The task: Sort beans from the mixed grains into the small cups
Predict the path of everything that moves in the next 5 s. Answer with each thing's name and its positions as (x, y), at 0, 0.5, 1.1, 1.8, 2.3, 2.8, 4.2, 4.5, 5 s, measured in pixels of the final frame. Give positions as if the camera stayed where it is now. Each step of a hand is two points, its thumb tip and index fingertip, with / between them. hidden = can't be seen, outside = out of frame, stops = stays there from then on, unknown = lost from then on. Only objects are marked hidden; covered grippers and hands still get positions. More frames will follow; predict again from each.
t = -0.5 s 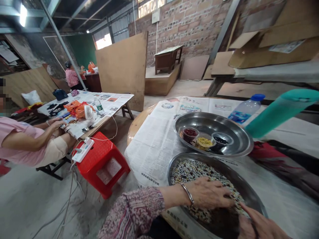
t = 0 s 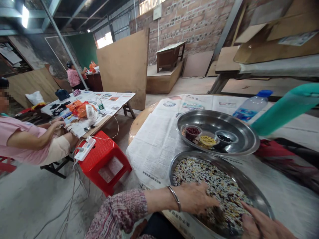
left hand: (210, 214)/(216, 206) (247, 209)/(242, 186) (204, 197)/(202, 187) (223, 181)/(215, 163) (214, 189)/(215, 191) (214, 192)/(222, 190) (221, 195)/(226, 189) (245, 216)/(256, 207) (192, 178)/(194, 181)

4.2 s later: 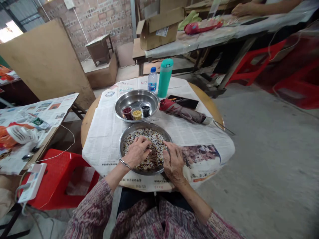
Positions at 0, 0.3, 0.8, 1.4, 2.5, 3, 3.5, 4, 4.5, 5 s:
black bean: hidden hidden hidden hidden (136, 128) (144, 108) (144, 109) hidden hidden hidden
left hand: (150, 151)/(152, 145) (163, 155)/(165, 146) (132, 150)/(135, 152) (127, 151)/(130, 154) (128, 154)/(130, 154) stops
right hand: (165, 152)/(163, 141) (166, 152)/(164, 141) (163, 152)/(161, 143) (129, 156)/(126, 152) (136, 128)/(135, 129) (145, 108)/(144, 109) (146, 109)/(145, 109) (138, 153)/(139, 156) (136, 142)/(136, 140) (147, 141)/(145, 141)

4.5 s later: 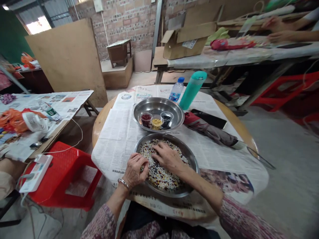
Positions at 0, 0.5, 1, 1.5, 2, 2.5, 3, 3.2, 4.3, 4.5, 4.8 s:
red bean: hidden hidden hidden (154, 141) (146, 117) (146, 117) hidden hidden hidden hidden hidden
right hand: (154, 153)/(153, 149) (167, 154)/(163, 152) (159, 170)/(156, 171) (156, 142)/(153, 143) (147, 116)/(146, 116) (147, 115)/(145, 116) (160, 174)/(158, 179) (161, 153)/(158, 155) (158, 119)/(156, 121) stops

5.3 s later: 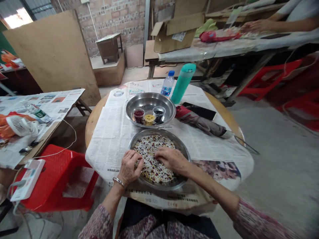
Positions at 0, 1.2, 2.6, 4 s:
left hand: (142, 160)/(143, 162) (160, 162)/(160, 144) (169, 160)/(173, 156) (162, 132)/(163, 133)
right hand: (159, 158)/(155, 161) (175, 164)/(171, 163) (180, 163)/(176, 160) (179, 162)/(175, 160)

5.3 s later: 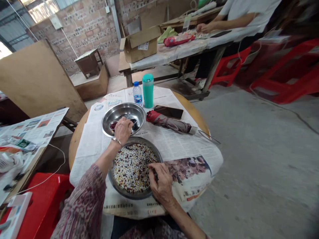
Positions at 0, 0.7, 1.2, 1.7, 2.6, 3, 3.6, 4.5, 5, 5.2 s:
left hand: (131, 124)/(132, 127) (134, 160)/(135, 156) (130, 164)/(134, 165) (137, 170)/(140, 170) (129, 181)/(133, 182) (137, 162)/(137, 155) (131, 189)/(132, 182) (138, 173)/(142, 173) (135, 164)/(139, 162) (126, 167)/(126, 159)

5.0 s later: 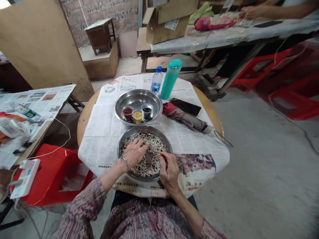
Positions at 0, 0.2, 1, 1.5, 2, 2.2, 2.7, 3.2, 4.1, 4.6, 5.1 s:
red bean: hidden hidden hidden hidden (132, 137) (128, 116) (126, 112) hidden hidden hidden hidden
left hand: (144, 150)/(148, 149) (135, 151)/(136, 144) (125, 151)/(131, 152) (126, 155)/(129, 157) (127, 156)/(129, 157) (127, 155)/(129, 157) (127, 155)/(129, 157) (128, 156)/(130, 158) (139, 154)/(141, 151) (138, 149)/(141, 149) (136, 159)/(137, 160)
right hand: (162, 159)/(159, 154) (162, 159)/(159, 153) (146, 159)/(141, 157) (143, 146)/(139, 143) (133, 138)/(132, 139) (128, 116)/(127, 117) (127, 112)/(126, 113) (135, 159)/(135, 162) (151, 158)/(145, 156) (151, 149)/(147, 147) (147, 144)/(145, 146)

